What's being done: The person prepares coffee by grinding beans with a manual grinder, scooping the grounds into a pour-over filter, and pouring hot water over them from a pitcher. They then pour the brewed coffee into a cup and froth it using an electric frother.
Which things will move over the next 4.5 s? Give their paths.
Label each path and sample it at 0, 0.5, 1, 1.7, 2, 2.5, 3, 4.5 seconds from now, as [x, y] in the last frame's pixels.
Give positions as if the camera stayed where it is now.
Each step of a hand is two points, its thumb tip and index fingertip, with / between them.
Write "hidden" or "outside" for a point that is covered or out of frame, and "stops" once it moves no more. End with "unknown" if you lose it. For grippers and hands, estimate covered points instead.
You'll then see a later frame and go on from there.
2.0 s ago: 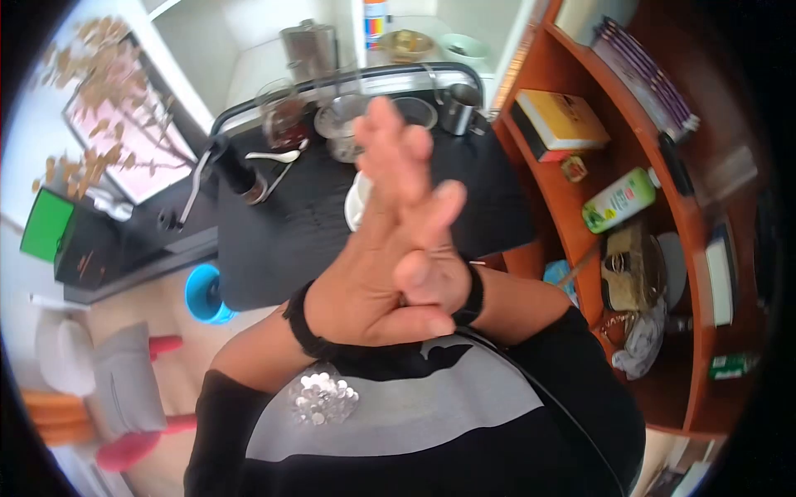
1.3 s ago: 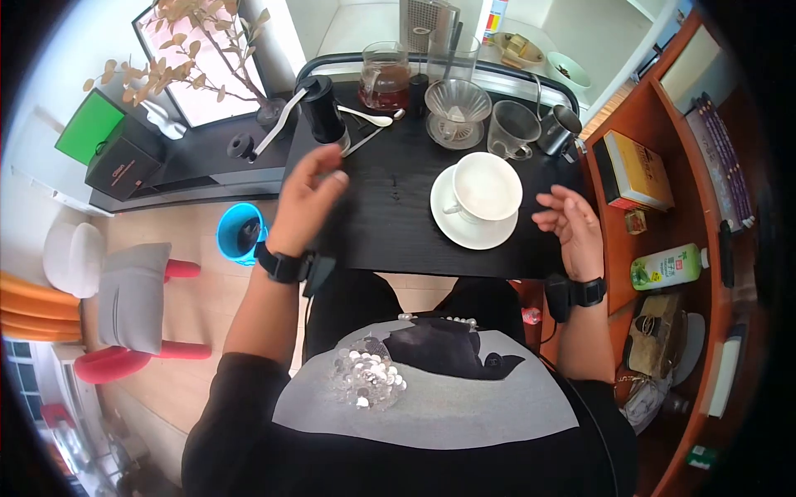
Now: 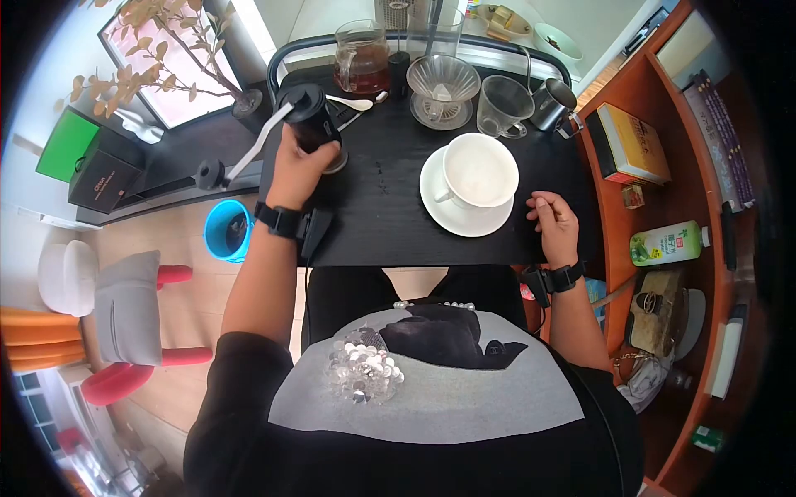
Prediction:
black manual coffee grinder: [312, 121] [335, 131] [357, 143] [329, 177] [318, 172] [308, 154] [299, 164] [307, 159]
small clear coffee grounds jar: [335, 160] [354, 175] hidden hidden hidden hidden hidden hidden
left hand: [336, 145]/[316, 116] [356, 163]/[339, 127] [374, 181]/[364, 150] [345, 216]/[344, 171] [338, 207]/[331, 163] [328, 203]/[318, 164] [326, 196]/[313, 153] [331, 193]/[314, 154]
right hand: [539, 200]/[532, 194] [541, 196]/[534, 191] [507, 163]/[493, 145] [244, 124]/[221, 123] [365, 79]/[353, 58] [255, 279]/[248, 263] [313, 80]/[312, 61] [358, 268]/[342, 241]

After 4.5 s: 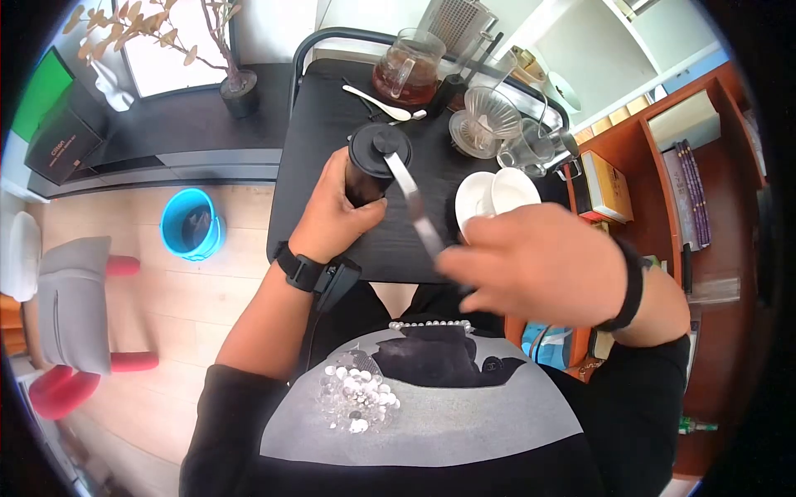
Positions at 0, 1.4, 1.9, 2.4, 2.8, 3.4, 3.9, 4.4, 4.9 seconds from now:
black manual coffee grinder: [374, 162] [363, 186] [375, 161] [366, 157] [359, 155] [321, 153] [316, 149] [316, 142] [322, 141]
small clear coffee grounds jar: hidden hidden hidden hidden [373, 207] [352, 197] [343, 188] stops
left hand: [382, 202]/[366, 156] [378, 204]/[371, 167] [379, 201]/[364, 154] [350, 198]/[356, 172] [382, 193]/[365, 158] [345, 182]/[343, 149] [337, 174]/[334, 144] [339, 172]/[324, 140] [348, 171]/[327, 136]
right hand: [481, 289]/[469, 263] [231, 188]/[232, 150] [497, 153]/[491, 120] [233, 237]/[228, 199] [345, 231]/[341, 181] [605, 287]/[590, 275] [470, 328]/[468, 304] [485, 304]/[479, 284] [501, 332]/[495, 311]

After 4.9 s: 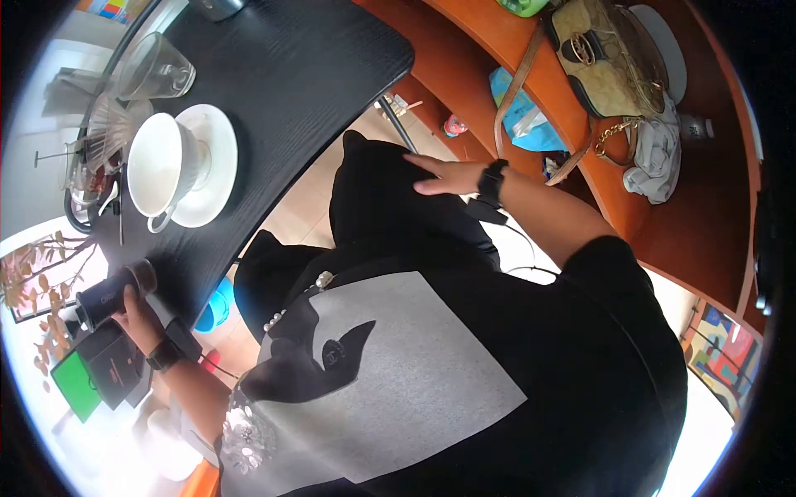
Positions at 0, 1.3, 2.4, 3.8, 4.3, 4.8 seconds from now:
black manual coffee grinder: [106, 298] [104, 267] hidden [78, 320] [80, 382] [86, 360]
small clear coffee grounds jar: [143, 277] hidden hidden [110, 307] [131, 394] [126, 355]
left hand: [127, 285]/[111, 277] [127, 280]/[106, 258] [138, 264]/[119, 255] [76, 325]/[73, 296] [90, 413]/[61, 341] [96, 382]/[68, 323]
right hand: [416, 190]/[406, 158] [52, 284]/[54, 314] [113, 376]/[110, 373] [146, 300]/[137, 269] [151, 407]/[147, 377] [150, 372]/[118, 331]

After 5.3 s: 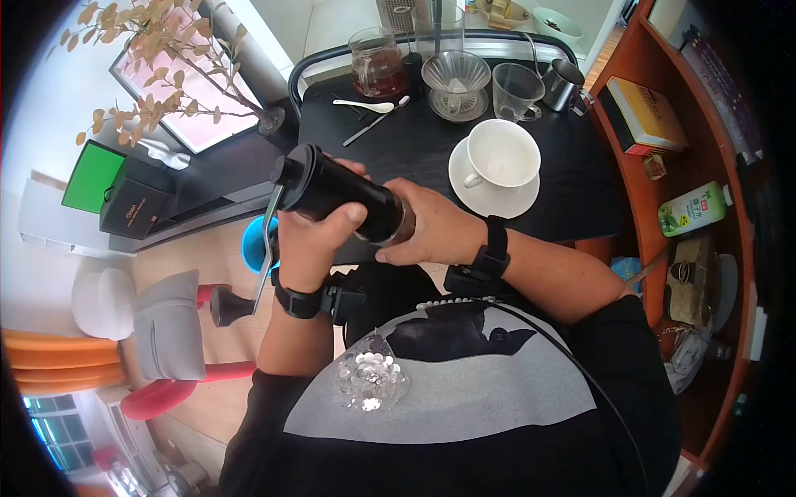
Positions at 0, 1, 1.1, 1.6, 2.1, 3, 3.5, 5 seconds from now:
black manual coffee grinder: [338, 195] [343, 199] [342, 202] [300, 161] [316, 148] [302, 164] stops
small clear coffee grounds jar: [400, 224] [409, 228] [403, 236] [395, 209] [402, 194] stops
left hand: [369, 216]/[336, 150] [333, 212]/[338, 153] [340, 223]/[339, 160] [284, 136]/[290, 136] [311, 126]/[298, 128] [307, 139]/[293, 144] [372, 143]/[359, 140] [379, 123]/[376, 124]
right hand: [386, 257]/[382, 202] [397, 268]/[383, 225] [391, 269]/[373, 222] [393, 244]/[391, 196] [396, 225]/[401, 174] [397, 218]/[400, 164] [413, 237]/[420, 165] [487, 255]/[475, 215]

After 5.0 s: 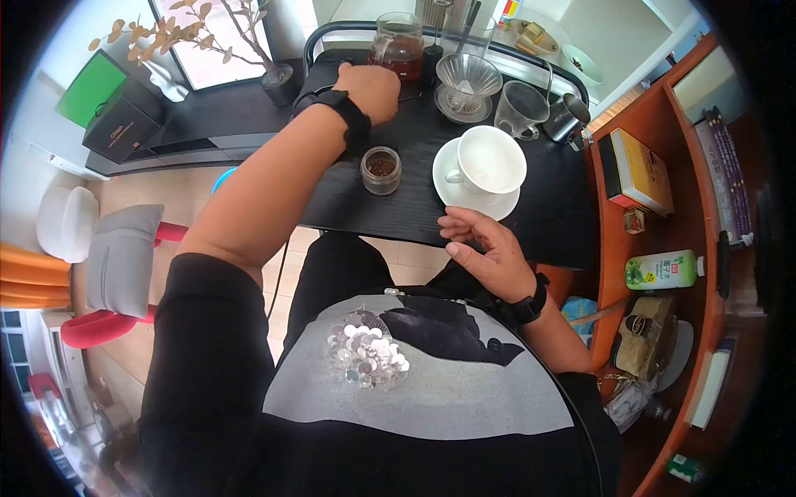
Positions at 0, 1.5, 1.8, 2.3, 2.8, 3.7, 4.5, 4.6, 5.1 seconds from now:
long thin metal spoon: hidden [423, 184] [398, 189] [396, 188] [401, 189] [414, 190] [418, 190] [419, 190] [434, 187]
left hand: [383, 100]/[379, 100] [383, 190]/[364, 151] [381, 191]/[358, 150] [383, 190]/[358, 151] [383, 190]/[359, 150] [384, 192]/[366, 152] [384, 191]/[368, 153] [384, 192]/[369, 153] [383, 197]/[367, 142]
right hand: [453, 249]/[450, 208] [425, 195]/[414, 184] [389, 202]/[386, 185] [388, 195]/[384, 181] [401, 203]/[396, 189] [417, 199]/[409, 189] [421, 198]/[412, 188] [422, 198]/[413, 188] [447, 201]/[435, 189]

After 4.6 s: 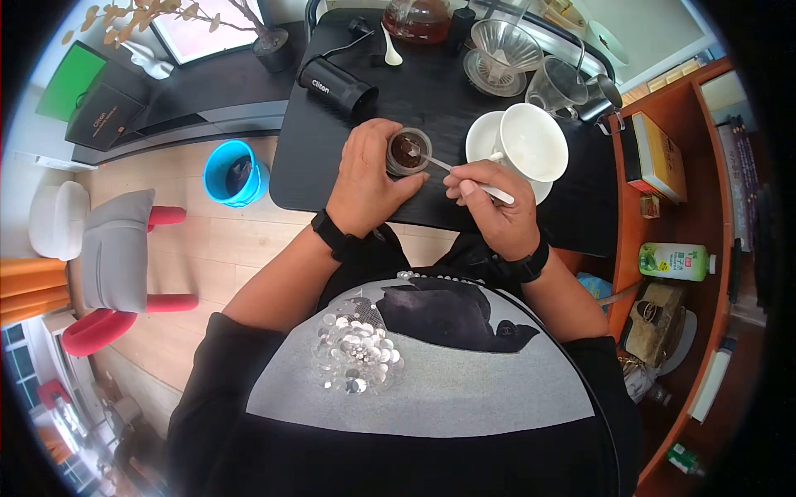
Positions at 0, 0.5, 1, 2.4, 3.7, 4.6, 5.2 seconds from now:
long thin metal spoon: [460, 175] [482, 174] [567, 82] [537, 66] [522, 57] [530, 57] [550, 65]
left hand: [413, 173]/[398, 128] [412, 179]/[394, 115] [386, 180]/[376, 119] stops
right hand: [465, 186]/[456, 174] [496, 193]/[484, 177] [579, 99]/[569, 82] [545, 76]/[535, 65] [530, 57]/[519, 49] [549, 71]/[538, 58] [560, 84]/[553, 70]

